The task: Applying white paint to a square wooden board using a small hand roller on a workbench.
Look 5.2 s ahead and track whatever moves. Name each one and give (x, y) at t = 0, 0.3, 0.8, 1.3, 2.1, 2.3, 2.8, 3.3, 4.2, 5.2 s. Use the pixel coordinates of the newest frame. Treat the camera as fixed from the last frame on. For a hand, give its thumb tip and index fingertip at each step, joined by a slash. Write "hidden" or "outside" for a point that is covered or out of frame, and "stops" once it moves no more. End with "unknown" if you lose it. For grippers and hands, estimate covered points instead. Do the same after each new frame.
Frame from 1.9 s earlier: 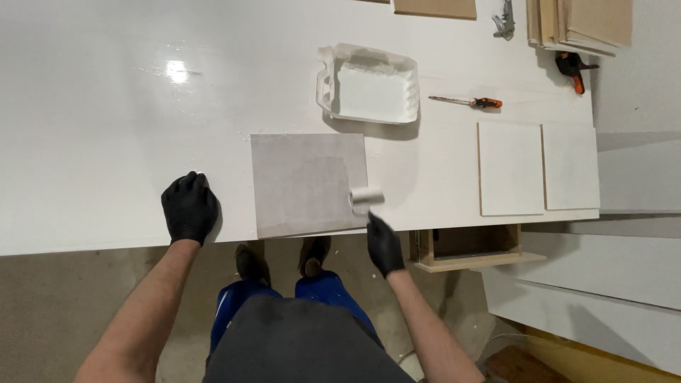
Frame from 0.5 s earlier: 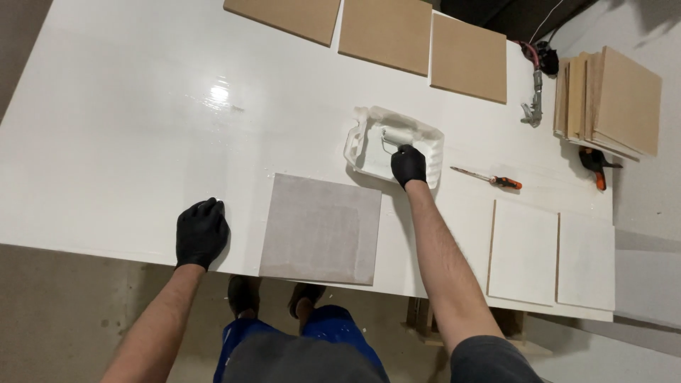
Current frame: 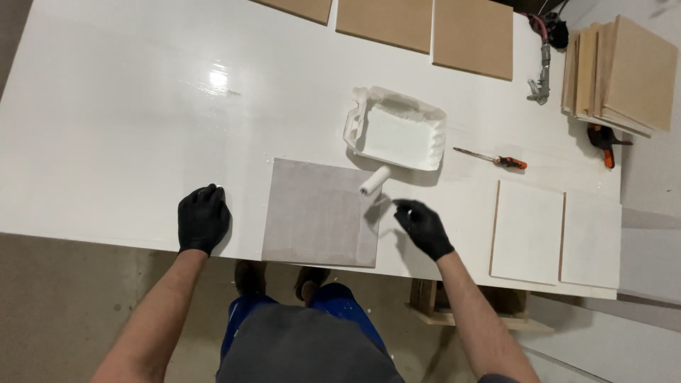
small white paint roller: (376, 183) (354, 242) (354, 243) (291, 237) (326, 252) (338, 252) (308, 251) (340, 255) (376, 258) (364, 214)
right hand: (397, 206)/(401, 195) (378, 241)/(371, 233) (345, 252)/(338, 243) (320, 250)/(316, 241) (352, 262)/(350, 255) (364, 263)/(361, 254) (332, 264)/(328, 254) (365, 265)/(363, 257) (399, 265)/(394, 261) (365, 246)/(365, 236)

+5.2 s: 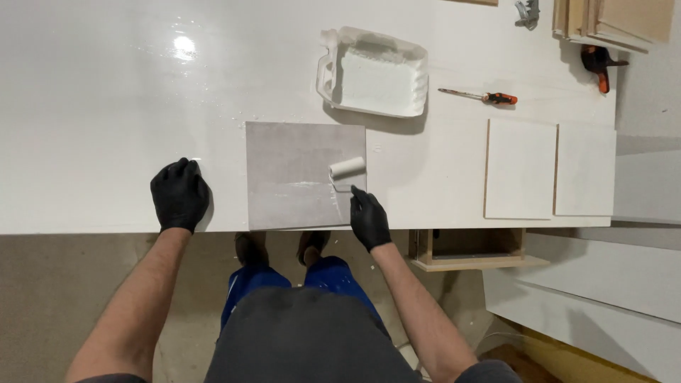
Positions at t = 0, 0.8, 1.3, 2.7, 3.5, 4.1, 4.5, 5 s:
small white paint roller: (347, 170) (345, 211) (335, 201) (291, 142) (272, 190) (257, 198) (241, 138) (260, 217)
right hand: (352, 202)/(351, 193) (341, 236)/(345, 223) (330, 225)/(333, 211) (281, 179)/(288, 167) (265, 224)/(271, 208) (260, 220)/(263, 207) (231, 172)/(238, 157) (258, 253)/(261, 234)

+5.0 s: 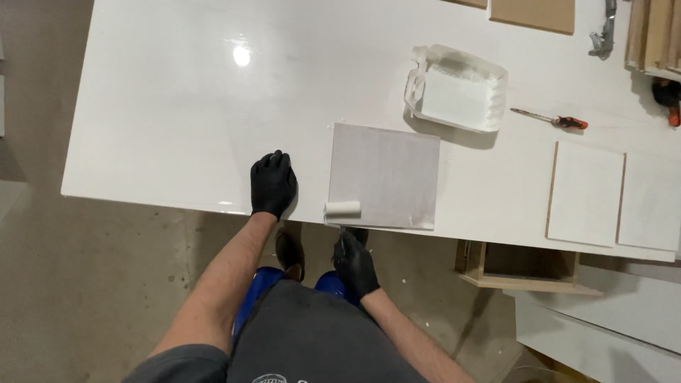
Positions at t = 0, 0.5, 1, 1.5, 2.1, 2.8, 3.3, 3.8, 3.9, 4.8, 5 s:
small white paint roller: (343, 211) (347, 213) (362, 218) (422, 219) (403, 220) (406, 235) (421, 232) (438, 234) (445, 235) (416, 184) (437, 151)
right hand: (338, 244)/(342, 227) (376, 226)/(378, 221) (395, 225)/(391, 219) (448, 228)/(445, 222) (437, 228)/(432, 222) (435, 241)/(430, 235) (446, 240)/(442, 234) (460, 250)/(456, 242) (464, 259)/(463, 250) (427, 206)/(425, 199) (456, 162)/(456, 157)

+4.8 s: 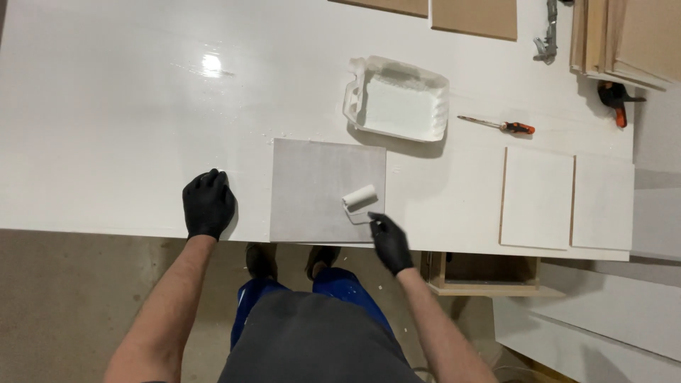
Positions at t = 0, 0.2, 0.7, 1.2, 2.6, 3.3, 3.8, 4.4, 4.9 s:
small white paint roller: (360, 198) (378, 163) (370, 157) (326, 157) (300, 151) (382, 158) (375, 153) (378, 192) (375, 247)
left hand: (225, 188)/(223, 176) (223, 187)/(222, 178) (225, 187)/(223, 177) (225, 187)/(225, 177) (229, 188)/(226, 175) (225, 189)/(224, 178) (222, 190)/(222, 182) (219, 191)/(220, 189) (222, 193)/(223, 191)
right hand: (371, 220)/(370, 212) (397, 174)/(397, 169) (389, 161)/(393, 157) (351, 158)/(348, 154) (314, 151)/(318, 149) (402, 160)/(402, 156) (386, 176)/(385, 166) (379, 216)/(379, 209) (372, 269)/(375, 264)

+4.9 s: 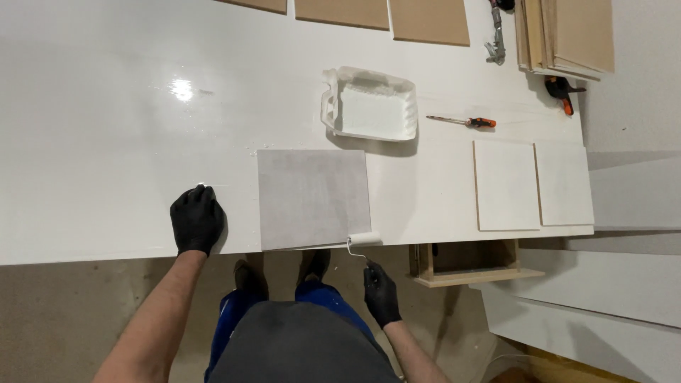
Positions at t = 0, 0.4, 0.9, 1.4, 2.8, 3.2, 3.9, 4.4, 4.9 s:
small white paint roller: (364, 240) (351, 160) (346, 158) (337, 187) (304, 188) (290, 147) (280, 208) (269, 177) (267, 183)
left hand: (210, 202)/(210, 200) (210, 201)/(209, 195) (209, 201)/(210, 195) (209, 200)/(208, 192) (209, 200)/(209, 189) stops
right hand: (364, 262)/(366, 258) (351, 187)/(350, 179) (343, 185)/(344, 179) (333, 214)/(335, 207) (300, 219)/(304, 212) (285, 180)/(289, 173) (277, 228)/(280, 218) (265, 205)/(270, 197) (262, 211)/(266, 204)

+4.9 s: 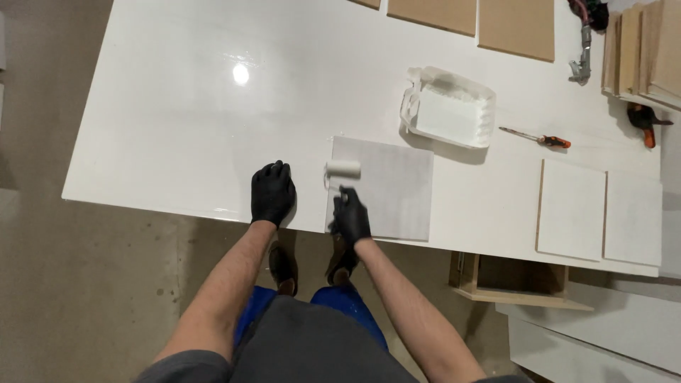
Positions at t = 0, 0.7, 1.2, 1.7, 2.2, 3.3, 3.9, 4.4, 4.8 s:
small white paint roller: (343, 169) (432, 204) (433, 161) (336, 157) (445, 163) (429, 166) (415, 173) (344, 177) (437, 195)
right hand: (335, 196)/(338, 189) (455, 219)/(452, 211) (455, 166)/(454, 162) (359, 162)/(359, 159) (472, 172)/(465, 167) (448, 174)/(445, 170) (437, 183)/(432, 180) (369, 182)/(369, 180) (455, 203)/(453, 199)

